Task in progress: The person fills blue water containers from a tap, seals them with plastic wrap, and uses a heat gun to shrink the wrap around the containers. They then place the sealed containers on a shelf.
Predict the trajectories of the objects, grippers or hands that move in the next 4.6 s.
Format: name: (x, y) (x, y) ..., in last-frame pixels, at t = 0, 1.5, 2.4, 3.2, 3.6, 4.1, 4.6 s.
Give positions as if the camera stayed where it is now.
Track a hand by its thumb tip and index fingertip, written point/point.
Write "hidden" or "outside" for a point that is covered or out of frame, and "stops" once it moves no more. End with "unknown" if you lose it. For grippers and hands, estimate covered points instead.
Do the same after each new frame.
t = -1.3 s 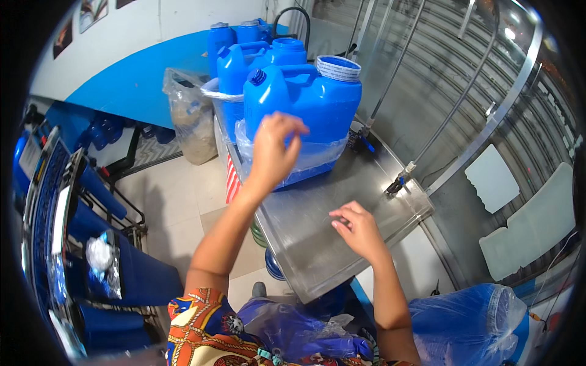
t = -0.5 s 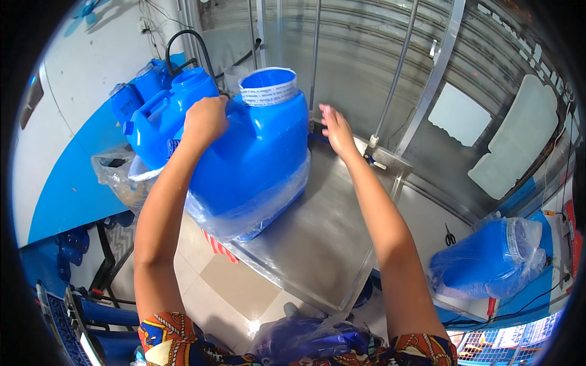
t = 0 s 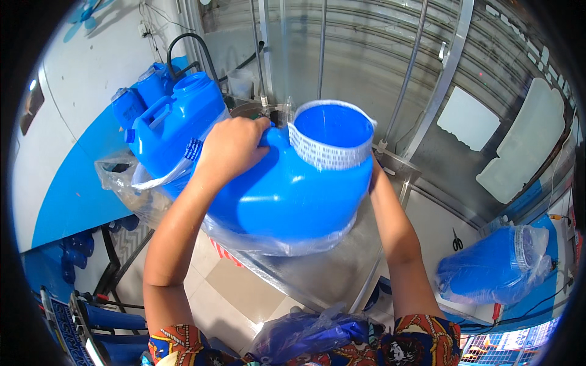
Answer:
blue water container with white neck seal: (279, 188) (341, 231) stops
red heat gun: (497, 311) (493, 285) (548, 261) (549, 208) (555, 212) (542, 129) (558, 130)
clear plastic bag: (279, 240) (347, 268) stops
left hand: (260, 148)/(259, 131) (459, 320)/(464, 320) (452, 162)/(421, 105) (427, 211)/(409, 146) (435, 213)/(412, 143) (397, 224)/(329, 181) (395, 220)/(321, 174)
right hand: (351, 131)/(330, 130) (486, 299)/(496, 292) (547, 293)/(534, 275) (560, 231)/(537, 223) (567, 234)/(544, 223) (572, 151)/(542, 154) unknown

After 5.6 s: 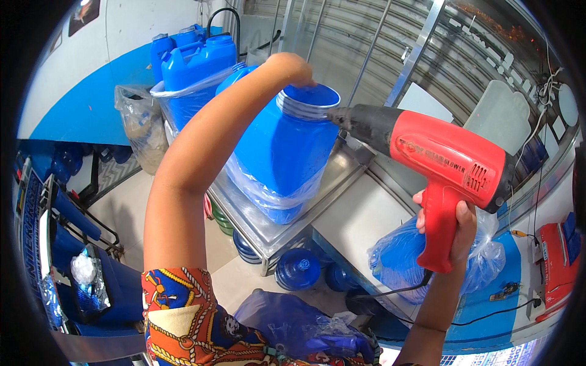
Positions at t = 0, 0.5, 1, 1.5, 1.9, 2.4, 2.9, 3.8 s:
red heat gun: (444, 157) (444, 160) (444, 158) (446, 163) (440, 168) (490, 300) (437, 302) (454, 308)
left hand: (313, 90)/(297, 81) (308, 78)/(297, 73) (324, 81)/(313, 81) (276, 70)/(276, 71) (289, 186)/(300, 177) (386, 269)/(393, 267) (409, 317)/(414, 310) (328, 237)/(337, 205)
right hand: (469, 196)/(434, 181) (463, 200)/(432, 186) (463, 194)/(436, 182) (470, 199)/(438, 184) (456, 205)/(422, 194) (450, 317)/(463, 304) (426, 315)/(441, 309) (335, 181)/(334, 163)

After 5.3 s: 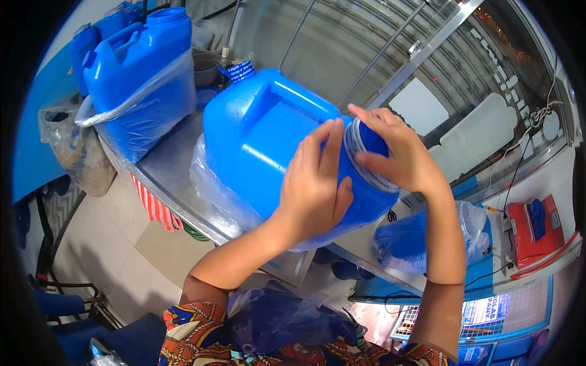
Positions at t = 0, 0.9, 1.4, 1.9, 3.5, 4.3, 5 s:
blue water container with white neck seal: (288, 156) (288, 158) (290, 159) (292, 160) (278, 175) stops
blue water container in knotted clear bag: (417, 238) (417, 238) (417, 238) (417, 238) (447, 235) (452, 255) (455, 254)
left hand: (344, 177)/(340, 122) (336, 173)/(343, 124) (335, 173)/(338, 124) (334, 172)/(336, 125) (438, 261)/(450, 243) (452, 233)/(461, 220) (282, 162)/(288, 141)
right hand: (358, 159)/(355, 112) (360, 149)/(379, 115) (361, 160)/(365, 96) (359, 159)/(362, 98) (475, 225)/(470, 227) (474, 250)/(480, 253) (395, 189)/(411, 137)

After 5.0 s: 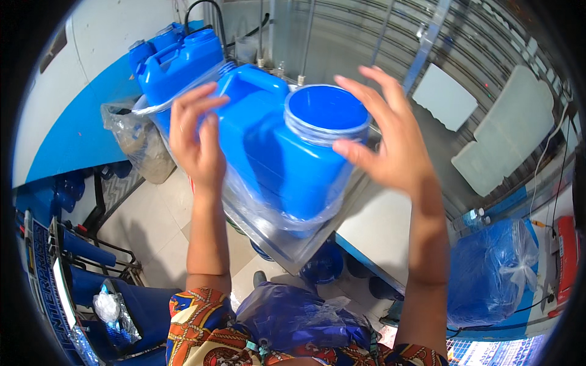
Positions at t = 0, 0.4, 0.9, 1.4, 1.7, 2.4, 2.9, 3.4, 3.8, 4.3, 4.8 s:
blue water container with white neck seal: (282, 154) (282, 148) (288, 159) (351, 193) (410, 212) (459, 227) stops
clear plastic bag: (279, 212) (252, 200) (265, 210) (323, 242) (377, 258) (425, 288) (436, 286) (463, 217) (433, 229) (449, 226) (459, 211)
left hand: (217, 116)/(226, 104) (231, 89)/(241, 86) (203, 112)/(220, 110) (269, 143)/(285, 132) (387, 177)/(377, 140) (411, 279)/(430, 266) (437, 263)/(437, 261) (526, 141)/(523, 129) (427, 178)/(423, 173) (432, 178)/(425, 177) (478, 96)/(472, 94)
right hand: (340, 146)/(349, 88) (317, 128)/(314, 90) (346, 145)/(368, 105) (441, 194)/(460, 174) (487, 206)/(488, 199) (458, 230)/(470, 208) (468, 242)/(477, 221) (516, 211)/(499, 199) (485, 227)/(488, 220) (525, 184)/(543, 155) (531, 186)/(534, 188)

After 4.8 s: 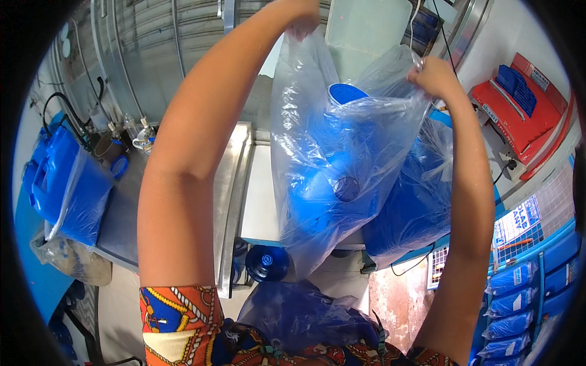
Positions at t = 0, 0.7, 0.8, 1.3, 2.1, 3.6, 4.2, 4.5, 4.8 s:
clear plastic bag: (337, 151) (342, 148) (342, 151) (337, 159) (334, 162) (331, 169) (334, 163) (342, 155) (342, 155)
left hand: (301, 31)/(294, 33) (360, 57)/(355, 52) (343, 49)/(347, 49) (356, 79)/(353, 88) (355, 88)/(371, 65) (356, 90)/(373, 76) (297, 120)/(301, 111) (309, 223)/(324, 224) (373, 245)/(392, 243)
right hand: (408, 78)/(415, 78) (393, 67)/(384, 57) (407, 74)/(397, 61) (379, 72)/(369, 51) (367, 73)/(353, 76) (375, 88)/(372, 78) (375, 130)/(377, 120) (451, 146)/(456, 148) (436, 146)/(448, 166)

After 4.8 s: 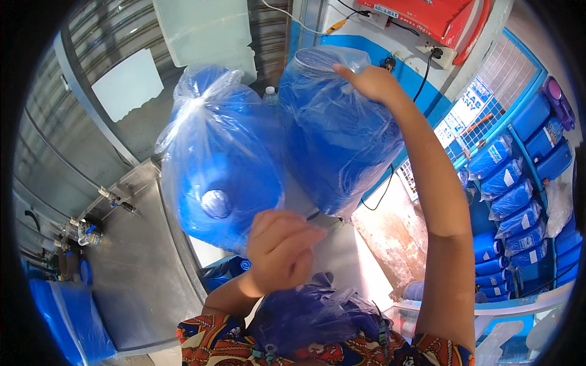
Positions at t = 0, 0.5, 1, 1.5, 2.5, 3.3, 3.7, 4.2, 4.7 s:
blue water container in knotted clear bag: (341, 130) (372, 145) (397, 131) (398, 129) (416, 172) (424, 220) (440, 213) (486, 227) (503, 256)
left hand: (299, 234)/(317, 224) (325, 89)/(344, 68) (346, 90)/(347, 63) (347, 111)/(353, 92) (380, 167)/(378, 157) (418, 231)/(418, 228) (437, 221)/(437, 218) (478, 229)/(478, 227) (498, 253)/(500, 254)
right hand: (332, 75)/(359, 87) (333, 96)/(337, 93) (361, 113)/(357, 101) (362, 123)/(362, 108) (405, 173)/(404, 167) (427, 234)/(425, 234) (441, 225)/(440, 226) (479, 235)/(478, 237) (499, 260)/(498, 259)

